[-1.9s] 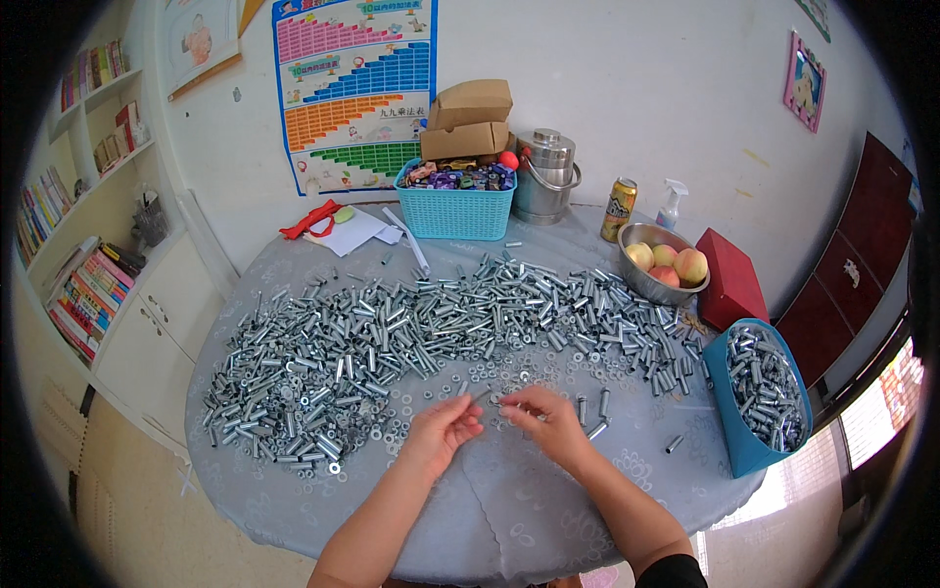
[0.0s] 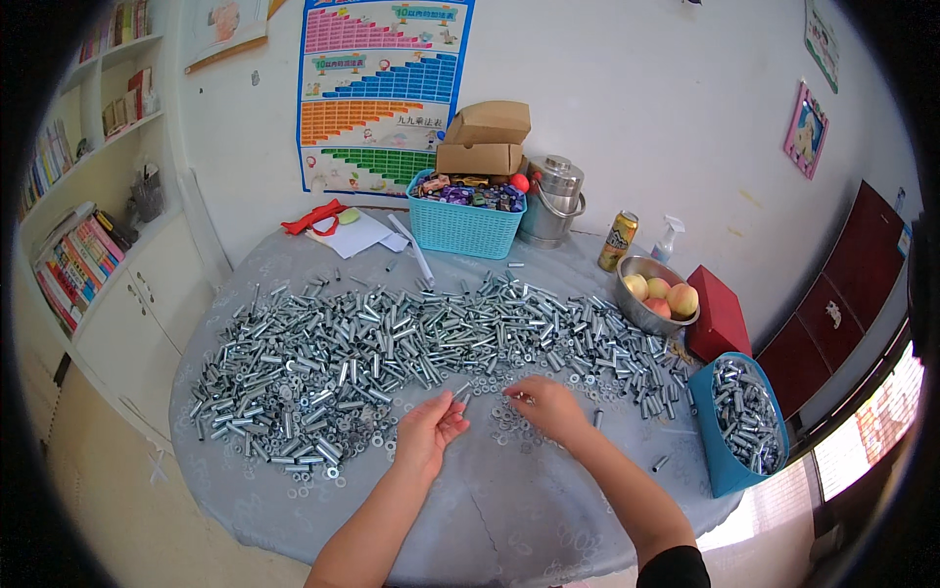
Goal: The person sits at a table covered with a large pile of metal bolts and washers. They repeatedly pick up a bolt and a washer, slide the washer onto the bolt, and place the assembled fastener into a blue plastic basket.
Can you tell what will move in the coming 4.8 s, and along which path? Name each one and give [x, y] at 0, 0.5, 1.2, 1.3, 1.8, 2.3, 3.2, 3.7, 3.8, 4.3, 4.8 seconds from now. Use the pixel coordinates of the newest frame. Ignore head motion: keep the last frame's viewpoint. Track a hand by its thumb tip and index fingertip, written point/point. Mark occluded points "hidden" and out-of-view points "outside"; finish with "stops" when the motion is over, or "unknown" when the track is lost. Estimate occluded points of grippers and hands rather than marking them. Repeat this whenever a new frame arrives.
silver sleeve anchor bolt: [464, 401] [471, 393] [493, 412] [495, 413] [503, 418] [495, 414] [502, 417] [569, 402] [582, 401] [588, 407] [594, 413]
left hand: [445, 397]/[450, 400] [453, 397]/[459, 401] [472, 410]/[479, 418] [474, 411]/[480, 418] [484, 416]/[488, 418] [476, 411]/[479, 415] [483, 417]/[485, 413] [494, 428]/[491, 409] [483, 422]/[481, 405] [362, 401]/[377, 390] [369, 401]/[373, 395]
right hand: [513, 404]/[510, 393] [484, 400]/[490, 392] [517, 413]/[518, 397] [519, 416]/[518, 400] [531, 402]/[521, 419] [532, 404]/[514, 415] [530, 406]/[519, 410] [566, 407]/[568, 396] [583, 406]/[585, 395] [563, 409]/[569, 399] [528, 424]/[530, 415]

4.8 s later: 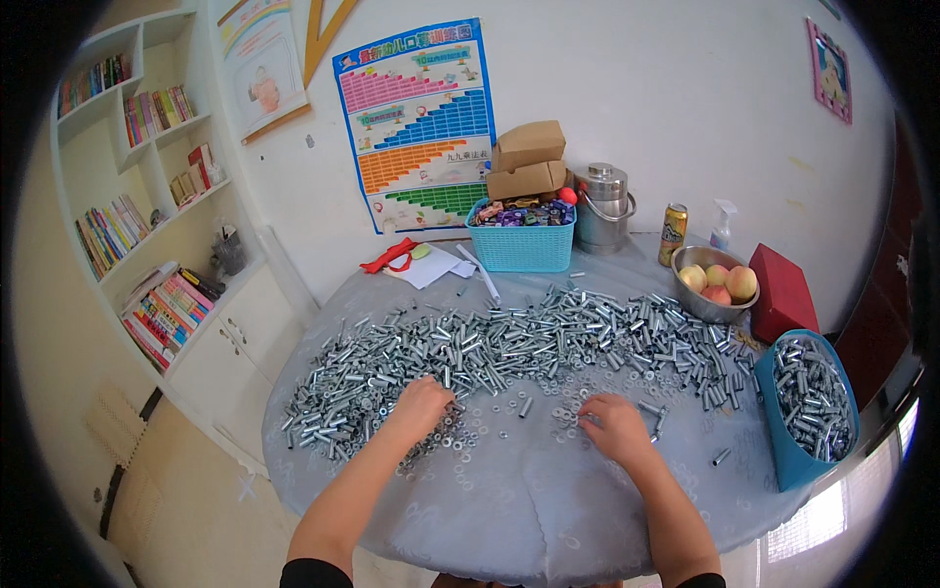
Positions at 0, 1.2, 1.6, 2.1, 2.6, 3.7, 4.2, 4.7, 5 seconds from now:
hollow metal sleeve: hidden [562, 414] [548, 429] [550, 425] hidden hidden hidden hidden hidden
left hand: [441, 411]/[445, 405] [552, 427]/[555, 416] [519, 406]/[522, 397] [531, 413]/[532, 404] [541, 421]/[543, 415] [532, 418]/[538, 418] [522, 412]/[528, 412] [526, 415]/[530, 414] [529, 417]/[533, 416]
right hand: [585, 422]/[587, 414] [561, 423]/[558, 406] [552, 439]/[555, 426] [554, 436]/[558, 424] [569, 424]/[571, 411] [575, 412]/[577, 410] [558, 432]/[561, 421] [577, 414]/[579, 412] [576, 410]/[575, 404]

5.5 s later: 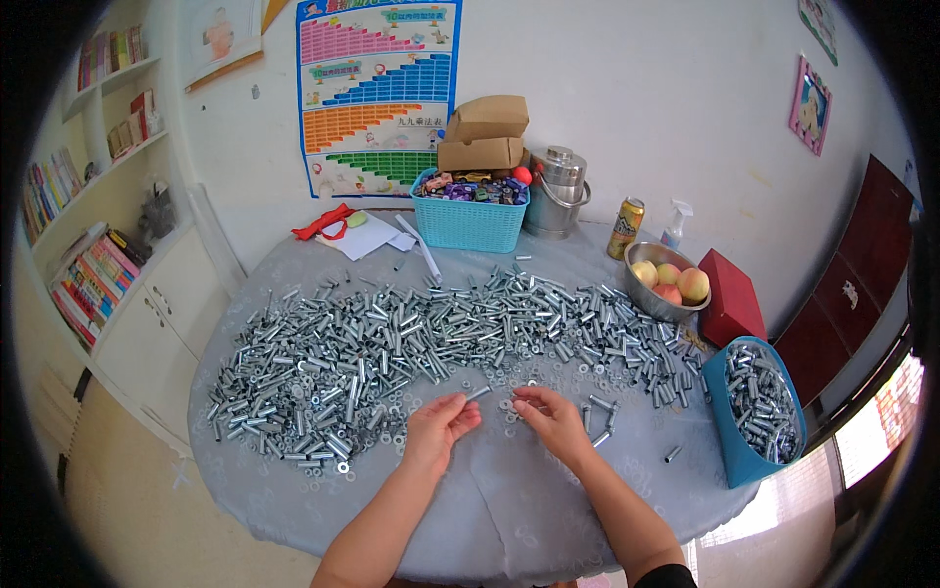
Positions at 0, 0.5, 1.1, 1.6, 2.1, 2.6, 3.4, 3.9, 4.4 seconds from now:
silver sleeve anchor bolt: [477, 394] [465, 385] [484, 397] [497, 410] [498, 408] [498, 405] [518, 412] hidden hidden
left hand: [460, 399]/[465, 397] [449, 392]/[454, 390] [466, 399]/[471, 400] [477, 408]/[481, 410] [478, 407]/[482, 407] [476, 406]/[481, 405] [500, 419]/[500, 405] [401, 396]/[397, 389] [376, 387]/[362, 378]
right hand: [517, 408]/[515, 395] [498, 388]/[504, 375] [518, 399]/[516, 383] [524, 415]/[522, 401] [533, 402]/[520, 408] [534, 401]/[520, 403] [525, 417]/[520, 404] [580, 387]/[583, 378] [554, 393]/[555, 386]

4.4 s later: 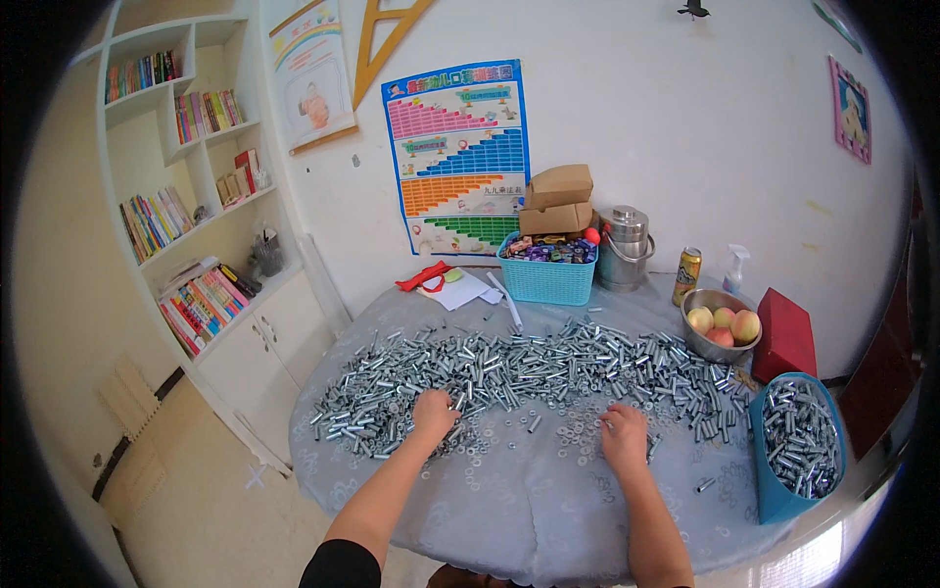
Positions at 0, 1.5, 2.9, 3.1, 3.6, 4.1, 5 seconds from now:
silver sleeve anchor bolt: hidden [519, 434] hidden hidden [546, 440] [538, 427] [551, 436]
hollow metal sleeve: hidden [556, 441] [540, 464] [546, 467] hidden hidden hidden
left hand: [458, 413]/[447, 405] [532, 431]/[537, 426] [532, 429]/[550, 440] [534, 431]/[551, 442] [540, 437]/[545, 437] [530, 432]/[534, 427] [535, 438]/[541, 438]
right hand: [605, 425]/[606, 419] [558, 448]/[559, 436] [533, 471]/[533, 456] [531, 470]/[529, 455] [558, 444]/[558, 437] [573, 450]/[568, 442] [563, 441]/[562, 437]

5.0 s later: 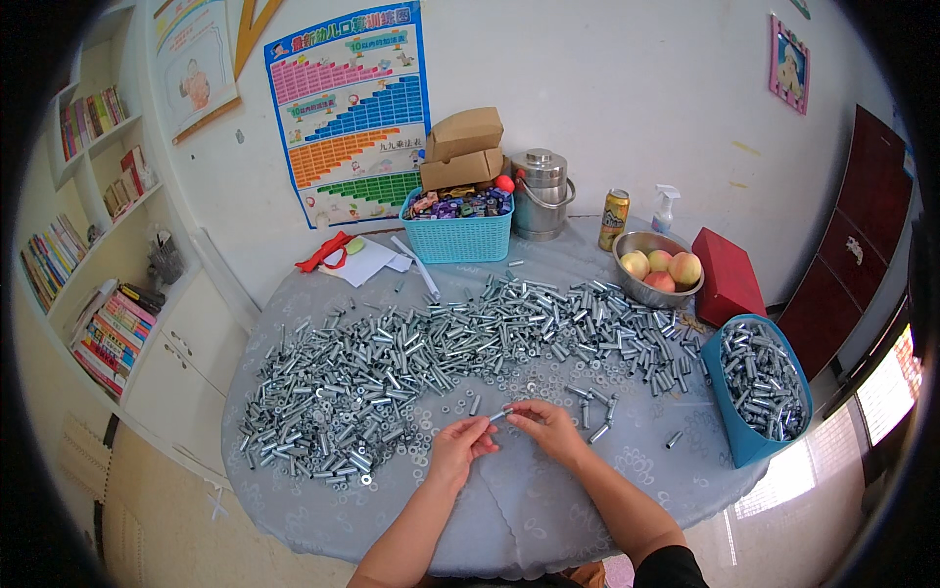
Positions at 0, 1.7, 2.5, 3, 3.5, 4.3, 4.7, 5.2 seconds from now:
silver sleeve anchor bolt: [498, 416] [470, 405] [492, 412] [500, 421] [499, 418] [496, 416] [534, 404] hidden
left hand: [481, 421]/[487, 419] [458, 409]/[466, 409] [478, 416]/[485, 418] [486, 423]/[492, 427] [484, 422]/[490, 425] [483, 420]/[487, 422] [500, 423]/[499, 413] [391, 441]/[389, 434]
right hand: [512, 420]/[510, 415] [515, 401]/[516, 389] [519, 412]/[518, 402] [519, 422]/[520, 412] [530, 404]/[518, 421] [530, 408]/[522, 410] [541, 408]/[540, 397] [563, 400]/[563, 384]

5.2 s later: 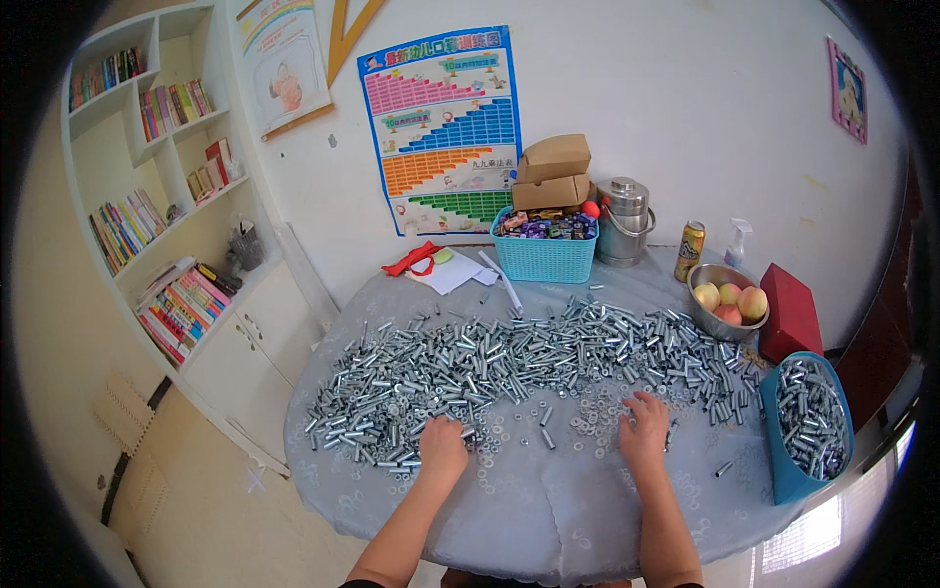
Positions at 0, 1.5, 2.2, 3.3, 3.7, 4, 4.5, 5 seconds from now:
silver sleeve anchor bolt: hidden [537, 420] [559, 435] [552, 428] [558, 435] [565, 438] [565, 437] [558, 434]
left hand: [459, 441]/[459, 434] [540, 429]/[544, 423] [556, 444]/[553, 434] [546, 438]/[545, 430] [550, 443]/[551, 437] [554, 447]/[556, 442] [554, 446]/[558, 442] [549, 441]/[552, 437]
right hand: [627, 420]/[630, 404] [568, 444]/[568, 430] [570, 442]/[567, 423] [592, 435]/[592, 428] [592, 430]/[594, 424] [590, 431]/[590, 422] [584, 436]/[583, 425] [583, 451]/[586, 443]

